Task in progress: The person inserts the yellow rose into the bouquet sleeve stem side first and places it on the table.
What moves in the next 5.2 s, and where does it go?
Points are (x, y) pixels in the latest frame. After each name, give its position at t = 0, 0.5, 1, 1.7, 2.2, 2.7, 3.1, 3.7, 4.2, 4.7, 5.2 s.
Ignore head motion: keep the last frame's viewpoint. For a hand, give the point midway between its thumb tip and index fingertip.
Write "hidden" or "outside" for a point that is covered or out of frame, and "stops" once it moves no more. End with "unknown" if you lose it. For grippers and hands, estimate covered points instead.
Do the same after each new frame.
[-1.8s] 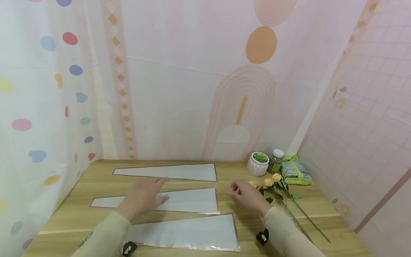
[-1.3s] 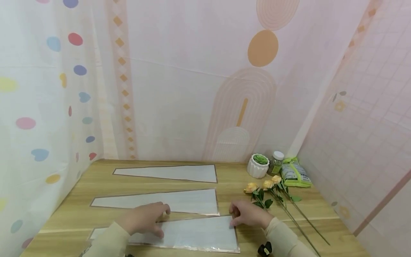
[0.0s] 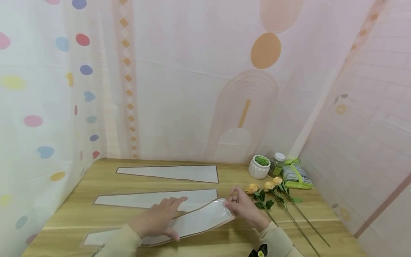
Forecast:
clear white bouquet sleeve: (180, 226) (150, 226) (148, 214) (149, 209) (150, 208) (150, 203) (155, 204) (177, 207) (151, 221) (150, 219) (155, 211)
left hand: (175, 217) (187, 210) (181, 202) (183, 199) (184, 200) (182, 195) (186, 198) (177, 201) (213, 217) (211, 217) (205, 215)
right hand: (217, 198) (214, 197) (207, 196) (208, 191) (205, 205) (204, 199) (203, 199) (204, 198) (200, 212) (198, 212) (199, 207)

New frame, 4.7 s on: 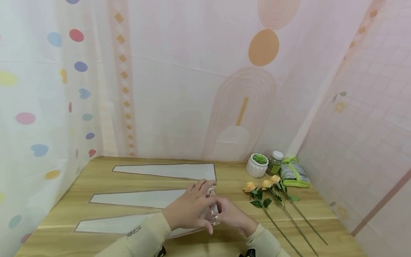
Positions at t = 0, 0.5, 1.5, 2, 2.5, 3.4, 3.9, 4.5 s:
clear white bouquet sleeve: (146, 218) (151, 210) (148, 209) (144, 213) (135, 225) (137, 224) (139, 218) (137, 216)
left hand: (207, 215) (202, 213) (200, 208) (199, 213) (197, 220) (196, 209) (194, 205) (189, 207)
right hand: (195, 210) (196, 206) (199, 199) (198, 200) (199, 199) (199, 203) (200, 202) (238, 182)

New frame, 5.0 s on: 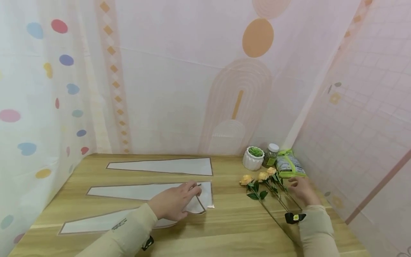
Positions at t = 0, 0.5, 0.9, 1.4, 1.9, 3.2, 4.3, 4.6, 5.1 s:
yellow rose with stem: (286, 192) (284, 190) (284, 188) (286, 186) (289, 181) (299, 166) stops
right hand: (278, 182) (275, 188) (275, 186) (278, 183) (280, 177) (289, 161) (295, 162) (292, 162) (293, 158)

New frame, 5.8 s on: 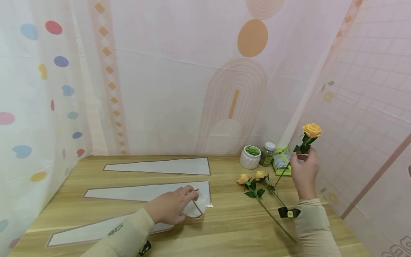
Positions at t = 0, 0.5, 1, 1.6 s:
yellow rose with stem: (294, 159) (287, 158) (277, 158) (264, 159)
right hand: (287, 150) (280, 149) (271, 150) (258, 151)

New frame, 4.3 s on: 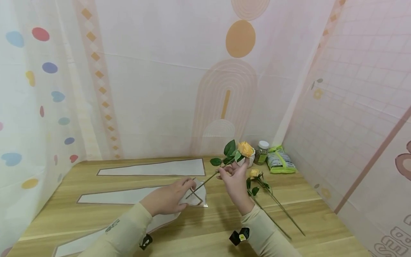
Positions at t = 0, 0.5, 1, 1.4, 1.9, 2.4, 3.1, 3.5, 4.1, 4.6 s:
yellow rose with stem: (220, 170) (219, 175) (215, 175) (213, 176) (209, 178) (206, 180) (203, 182) (203, 182) (199, 185) (198, 186)
right hand: (225, 159) (229, 157) (226, 156) (225, 155) (224, 153) (221, 157) (218, 161) (217, 162) (215, 162) (211, 165)

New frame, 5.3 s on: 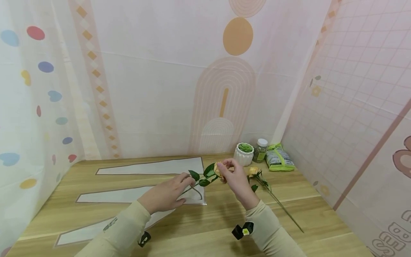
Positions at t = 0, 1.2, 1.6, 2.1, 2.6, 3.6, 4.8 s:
clear white bouquet sleeve: (152, 218) (122, 214) (120, 214) (120, 212) (120, 211) stops
yellow rose with stem: (195, 184) (190, 187) (189, 188) (185, 188) (185, 187) (184, 186) (185, 192)
left hand: (181, 192) (172, 193) (172, 193) (171, 193) (170, 191) (171, 189) (176, 190)
right hand: (210, 164) (206, 172) (204, 173) (199, 175) (198, 178) (196, 183) (193, 185)

